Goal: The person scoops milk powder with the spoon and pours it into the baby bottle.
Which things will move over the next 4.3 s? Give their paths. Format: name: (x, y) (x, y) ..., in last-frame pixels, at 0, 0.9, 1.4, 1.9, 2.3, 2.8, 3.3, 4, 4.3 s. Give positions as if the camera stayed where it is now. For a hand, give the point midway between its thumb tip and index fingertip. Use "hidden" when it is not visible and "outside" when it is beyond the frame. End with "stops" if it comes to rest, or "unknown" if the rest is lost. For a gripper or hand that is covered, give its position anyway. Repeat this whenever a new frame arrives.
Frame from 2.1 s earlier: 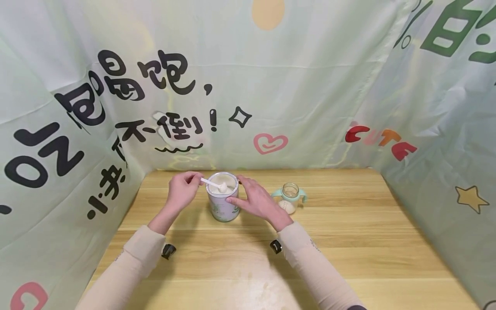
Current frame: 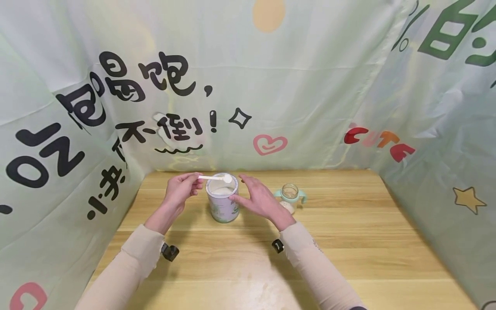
white plastic measuring spoon: (215, 178) (224, 175) (231, 175) (238, 176) (245, 175) (251, 175) (261, 176) (270, 177) (276, 179)
left hand: (203, 175) (212, 172) (219, 172) (227, 171) (233, 171) (241, 171) (250, 171) (261, 172) (266, 175)

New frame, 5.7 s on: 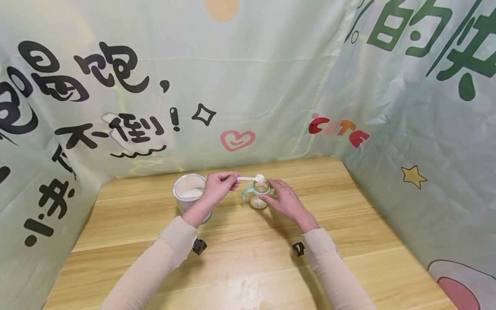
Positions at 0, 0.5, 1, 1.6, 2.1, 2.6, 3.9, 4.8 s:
white plastic measuring spoon: (250, 178) (250, 179) (250, 179) (250, 180) (250, 181) (250, 180) (250, 179) (240, 170)
left hand: (242, 176) (243, 178) (243, 179) (243, 182) (243, 182) (243, 182) (242, 177) (230, 168)

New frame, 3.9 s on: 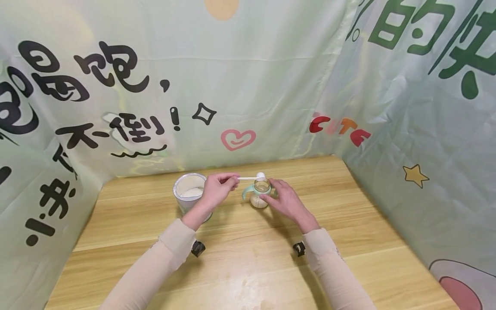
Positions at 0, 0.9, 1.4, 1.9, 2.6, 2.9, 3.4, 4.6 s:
white plastic measuring spoon: (250, 178) (240, 170) (228, 166) (219, 167) (208, 168) (201, 169) (191, 172) (184, 182)
left hand: (242, 177) (230, 168) (217, 164) (208, 164) (195, 166) (187, 168) (178, 171) (171, 180)
right hand: (269, 188) (263, 183) (255, 180) (249, 180) (235, 181) (228, 181) (218, 182) (206, 186)

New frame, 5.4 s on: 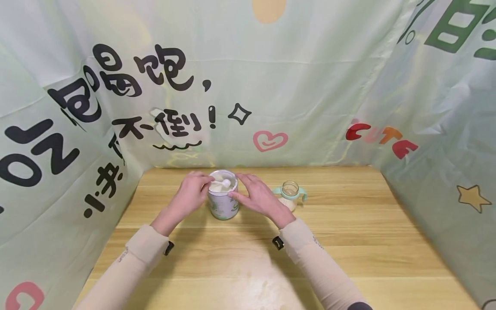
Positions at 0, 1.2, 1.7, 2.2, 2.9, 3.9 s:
left hand: (215, 183) (215, 184) (217, 186) (220, 185) (214, 176) (206, 173)

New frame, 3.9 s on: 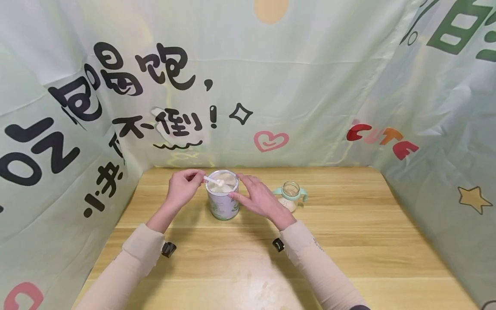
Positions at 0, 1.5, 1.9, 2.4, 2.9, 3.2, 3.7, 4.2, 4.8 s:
white plastic measuring spoon: (214, 181) (215, 186) (218, 188) (215, 186) (214, 183) (215, 182) (214, 180) (215, 176) (220, 173)
left hand: (207, 173) (218, 184) (222, 188) (218, 182) (207, 175) (205, 173) (203, 173) (204, 171) (209, 169)

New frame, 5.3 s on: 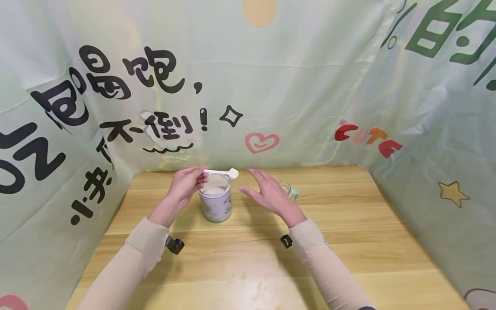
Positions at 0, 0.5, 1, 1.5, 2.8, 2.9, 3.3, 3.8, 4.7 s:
white plastic measuring spoon: (221, 172) (234, 172) (246, 173) (255, 172) (269, 178) (269, 178) (271, 179) stops
left hand: (210, 168) (223, 168) (236, 167) (246, 167) (261, 172) (261, 172) (263, 174) (265, 176) (267, 180)
right hand: (248, 178) (260, 178) (271, 179) (280, 182) (288, 191) stops

